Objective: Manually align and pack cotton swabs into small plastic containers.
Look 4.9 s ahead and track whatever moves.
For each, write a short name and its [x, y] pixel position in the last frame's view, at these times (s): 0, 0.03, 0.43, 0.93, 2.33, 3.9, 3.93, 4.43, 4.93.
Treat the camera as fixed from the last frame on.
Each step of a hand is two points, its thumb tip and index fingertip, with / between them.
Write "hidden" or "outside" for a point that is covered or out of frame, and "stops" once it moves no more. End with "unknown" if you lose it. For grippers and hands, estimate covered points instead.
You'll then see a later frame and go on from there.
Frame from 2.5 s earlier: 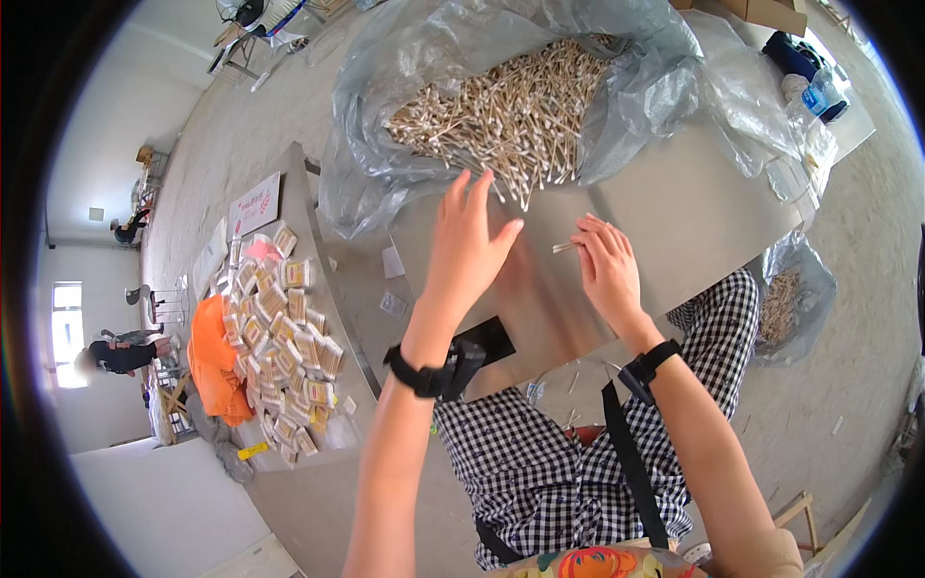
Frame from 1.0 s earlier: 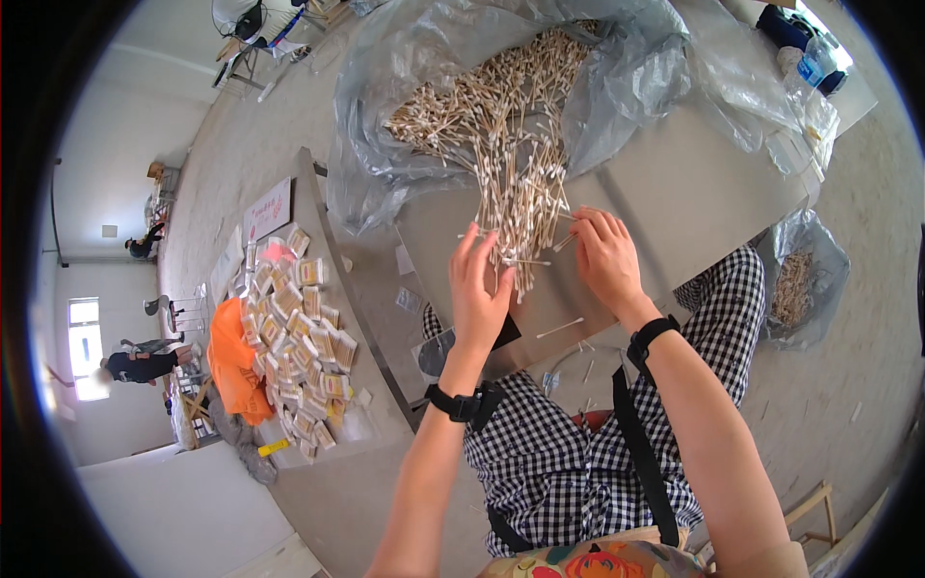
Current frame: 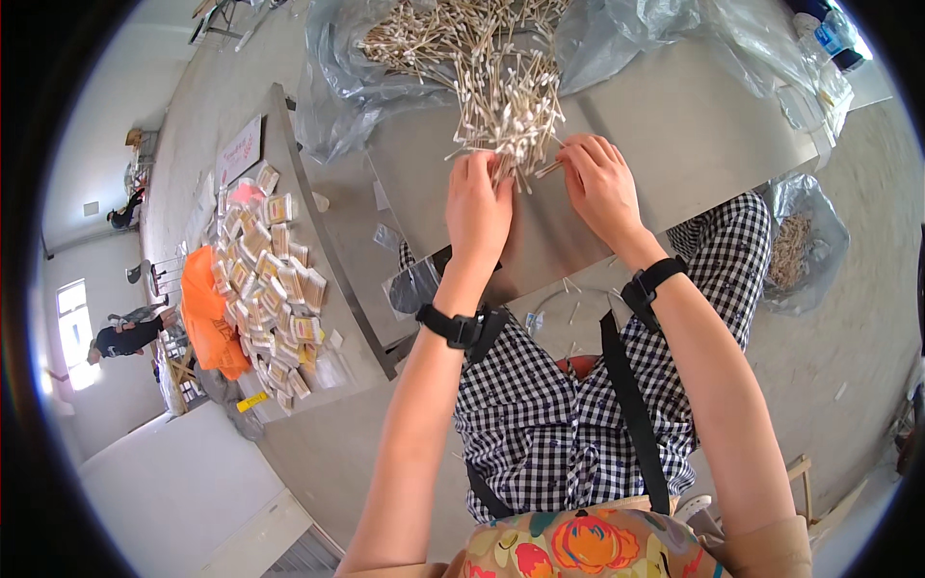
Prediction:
small bundle of cotton swabs: [551, 168] [549, 172] [547, 186] [547, 190] [547, 185] [519, 210] [519, 210] [523, 200] [522, 202]
left hand: [508, 182]/[493, 162] [509, 176]/[496, 156] [520, 178]/[510, 158] [512, 197]/[506, 182] [536, 161]/[527, 149] [465, 205]/[454, 195] [467, 204]/[456, 195] [461, 215]/[454, 209] [419, 214]/[413, 207]
right hand: [571, 165]/[566, 158] [570, 167]/[564, 160] [563, 189]/[558, 175] [566, 195]/[552, 176] [552, 210]/[544, 199] [549, 212]/[540, 201] [549, 212]/[540, 201] [552, 207]/[544, 193] unknown

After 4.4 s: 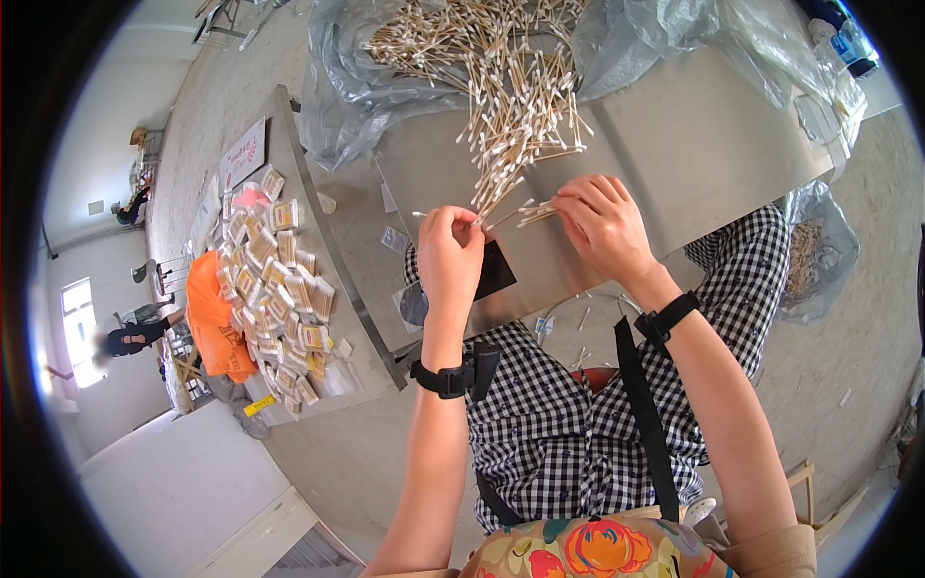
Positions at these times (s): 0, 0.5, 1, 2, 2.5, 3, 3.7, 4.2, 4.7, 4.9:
small bundle of cotton swabs: [539, 211] [537, 212] [536, 214] [535, 227] [532, 235] [535, 229] [558, 214] [555, 217] [578, 194] [596, 203]
left hand: [474, 225]/[467, 218] [431, 222]/[424, 215] [504, 207]/[485, 201] [517, 185]/[534, 179] [492, 146]/[511, 131] [525, 208]/[510, 205] [542, 236]/[535, 218] [527, 236]/[521, 231] [507, 227]/[507, 223] [494, 221]/[492, 216]

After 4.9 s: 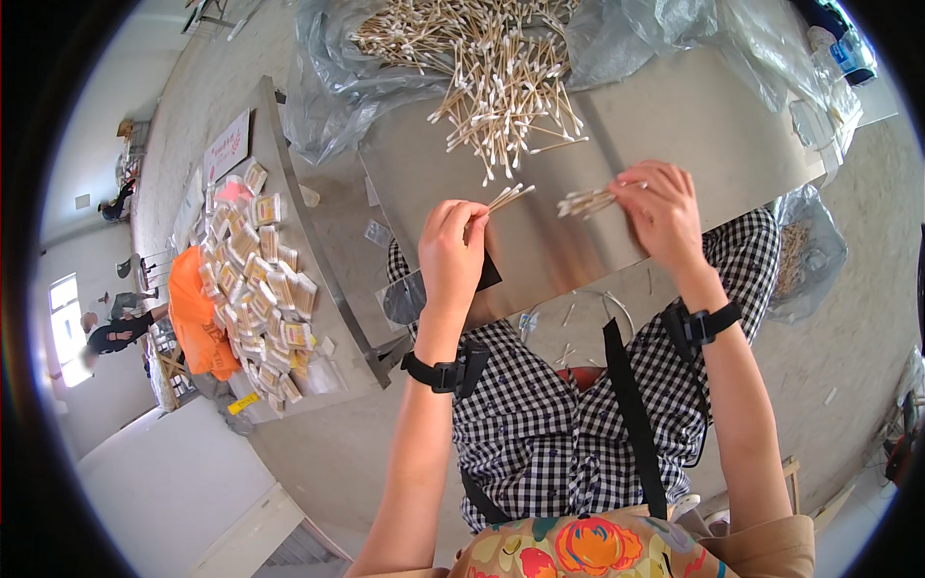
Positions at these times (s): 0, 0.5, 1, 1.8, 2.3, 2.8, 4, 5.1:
small bundle of cotton swabs: [585, 201] [546, 212] [555, 191] [557, 219] [549, 194] [548, 215] [530, 218] [534, 223]
left hand: [481, 217]/[479, 212] [511, 216]/[516, 194] [581, 214]/[525, 163] [584, 245]/[528, 189] [580, 220]/[518, 166] [585, 238]/[522, 184] [474, 225]/[467, 193] [560, 255]/[512, 183]
right hand: [628, 199]/[617, 187] [585, 198]/[576, 173] [602, 185]/[599, 168] [602, 183]/[597, 173] [604, 183]/[599, 174] [601, 182]/[596, 173] [581, 178]/[566, 159] [588, 190]/[586, 164]

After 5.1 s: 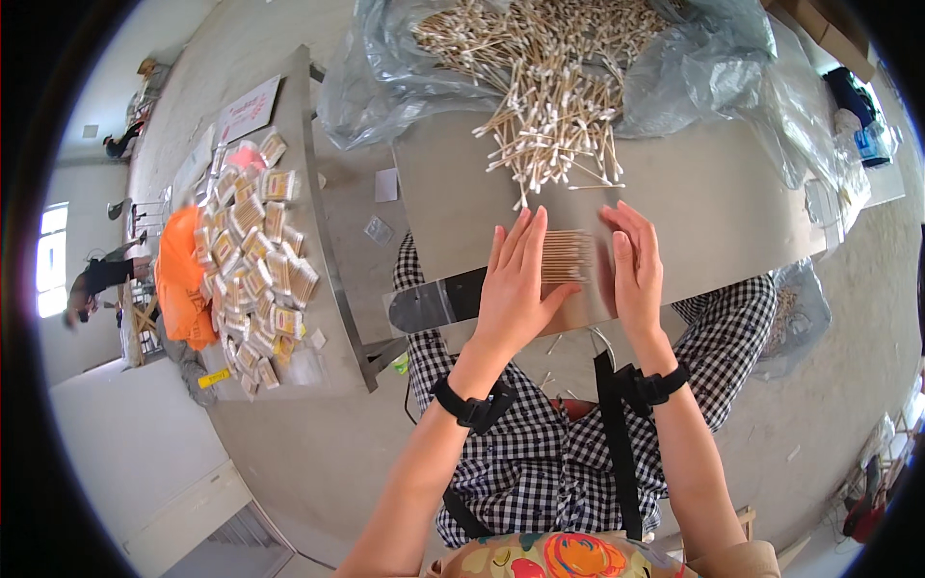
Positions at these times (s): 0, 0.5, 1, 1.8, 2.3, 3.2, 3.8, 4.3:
left hand: [574, 289]/[545, 212] [535, 256]/[501, 211] [479, 239]/[486, 199] [592, 276]/[554, 212] [496, 280]/[475, 219] [594, 279]/[561, 220] [512, 230]/[497, 195] [587, 280]/[552, 214]
right hand: [615, 233]/[616, 208] [639, 225]/[631, 201] [632, 218]/[615, 190] [613, 219]/[621, 196] [620, 213]/[622, 195] [620, 251]/[608, 233] [629, 214]/[600, 192] [631, 225]/[624, 207]

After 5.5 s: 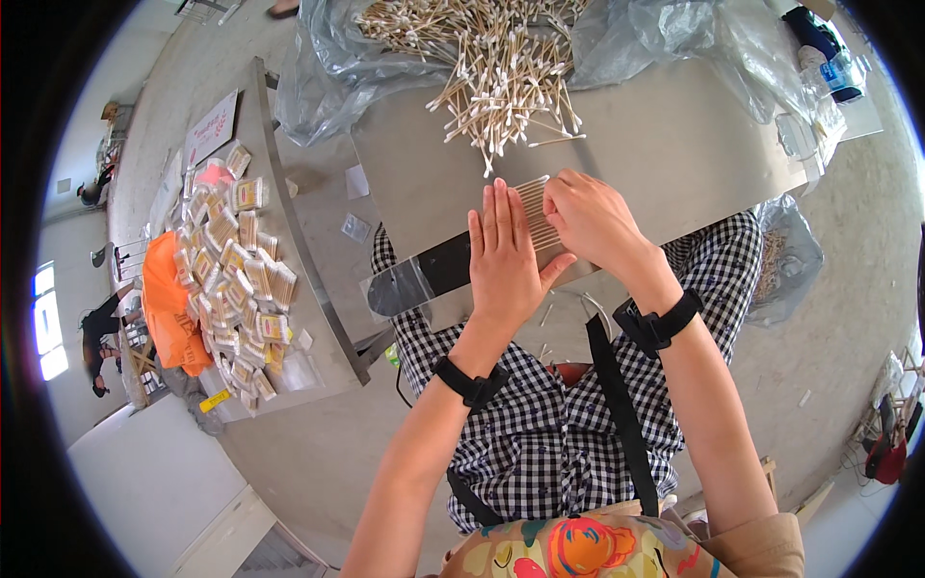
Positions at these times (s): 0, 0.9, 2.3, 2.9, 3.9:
right hand: [563, 213]/[557, 210] [669, 239]/[671, 228] [758, 217]/[761, 206] [590, 178]/[565, 156] [580, 184]/[576, 169]

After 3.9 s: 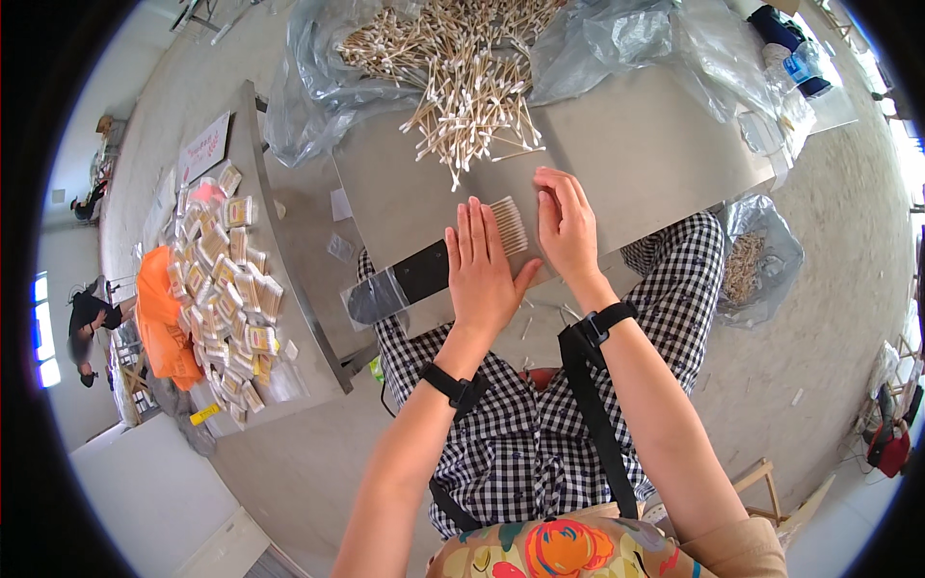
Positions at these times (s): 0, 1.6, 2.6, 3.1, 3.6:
small bundle of cotton swabs: [504, 228] [518, 214] stops
left hand: [534, 260]/[482, 207] [544, 243]/[497, 192] stops
right hand: [546, 193]/[541, 179] [551, 210]/[547, 218] [553, 204]/[544, 214] stops

